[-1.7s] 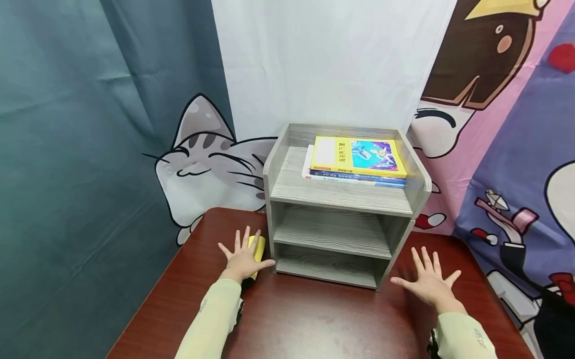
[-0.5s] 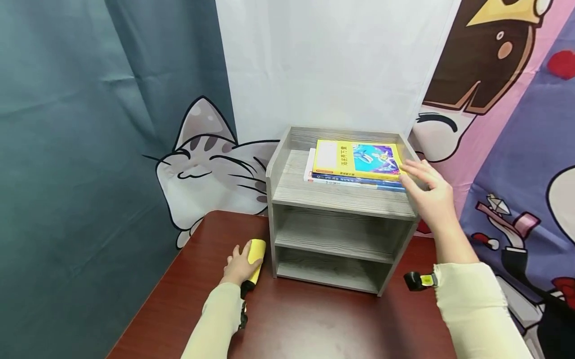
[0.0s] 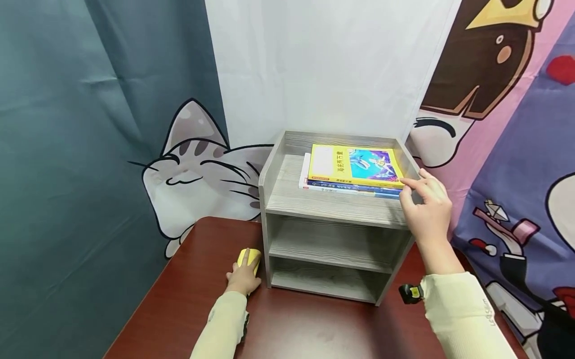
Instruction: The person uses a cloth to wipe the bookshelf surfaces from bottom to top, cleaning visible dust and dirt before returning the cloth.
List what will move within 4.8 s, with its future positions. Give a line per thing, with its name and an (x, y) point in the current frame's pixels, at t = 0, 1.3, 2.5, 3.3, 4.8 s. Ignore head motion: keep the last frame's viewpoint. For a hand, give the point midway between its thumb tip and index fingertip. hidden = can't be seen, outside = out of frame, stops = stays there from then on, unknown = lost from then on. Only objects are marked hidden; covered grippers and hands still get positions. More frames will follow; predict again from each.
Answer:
yellow cleaning mitt with black cuff: (249, 261) (248, 266) (260, 294) (291, 272) (294, 271)
left hand: (256, 269) (251, 272) (260, 299) (291, 281) (306, 277)

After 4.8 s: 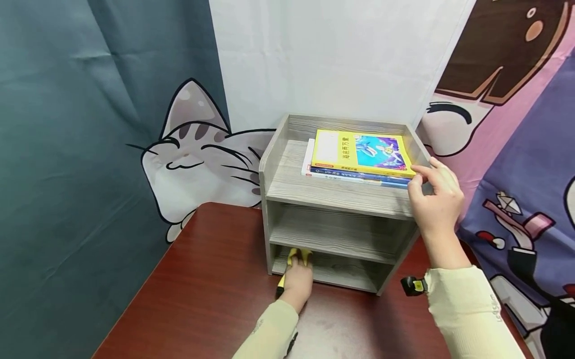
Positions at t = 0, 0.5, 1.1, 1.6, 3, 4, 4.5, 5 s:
yellow cleaning mitt with black cuff: (295, 260) (290, 257) (283, 255) (292, 257) (324, 266) (339, 267) (330, 265) (325, 265)
left hand: (307, 266) (301, 263) (292, 263) (302, 263) (331, 278) (348, 283) (335, 278) (333, 278)

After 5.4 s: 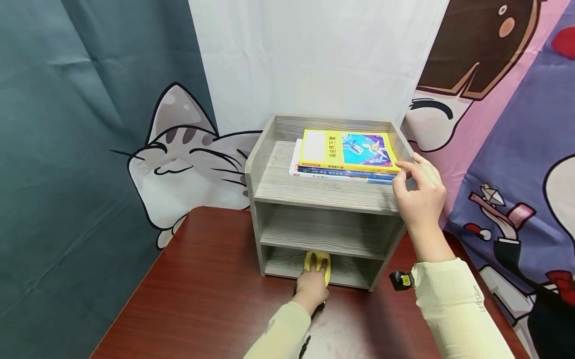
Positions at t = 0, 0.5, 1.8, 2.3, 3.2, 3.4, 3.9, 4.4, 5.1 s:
yellow cleaning mitt with black cuff: (318, 264) (327, 264) (354, 268) (361, 271) (375, 273) stops
left hand: (325, 278) (335, 279) (358, 281) (365, 284) (380, 278) (377, 282) (376, 279) (384, 279) (378, 274)

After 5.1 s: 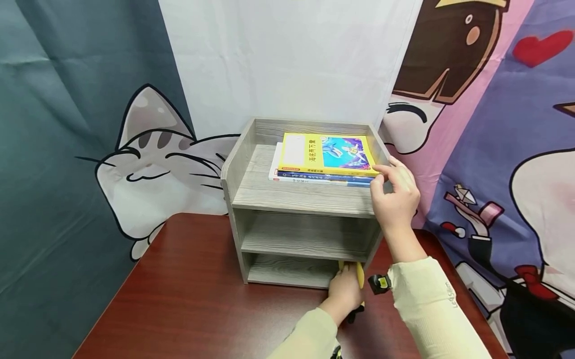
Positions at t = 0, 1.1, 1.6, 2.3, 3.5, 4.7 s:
yellow cleaning mitt with black cuff: (358, 275) (347, 278) (343, 287) (334, 289) (333, 272) (272, 270)
left hand: (360, 276) (354, 280) (337, 283) (216, 208) (239, 196) (241, 197)
right hand: (380, 169) (380, 169) (383, 169) (327, 279) (333, 279) (273, 276)

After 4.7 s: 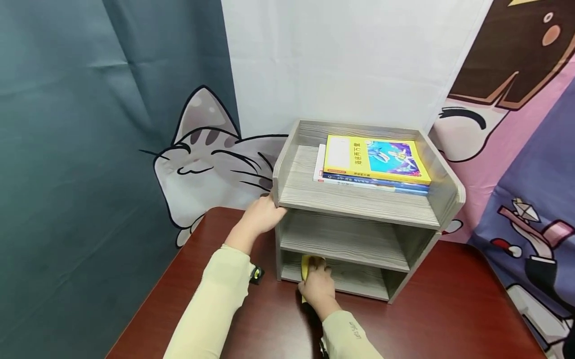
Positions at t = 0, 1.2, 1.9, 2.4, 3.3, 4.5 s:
yellow cleaning mitt with black cuff: (307, 270) (286, 269) stops
right hand: (308, 276) (284, 267) (282, 268) (285, 263) (282, 264) (281, 270)

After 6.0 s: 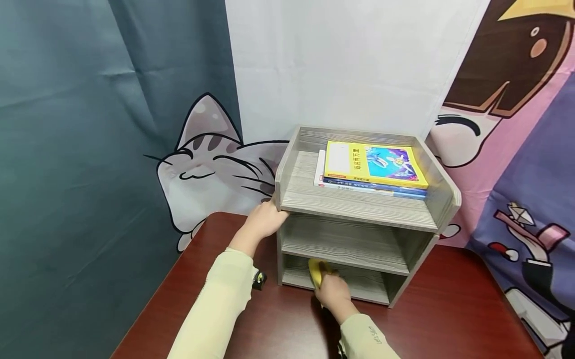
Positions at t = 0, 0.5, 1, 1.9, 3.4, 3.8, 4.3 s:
yellow cleaning mitt with black cuff: (316, 272) (343, 276) (356, 289) (410, 244) (401, 251) (396, 256) (391, 256)
right hand: (318, 281) (345, 282) (359, 294) (414, 249) (406, 257) (400, 264) (392, 263)

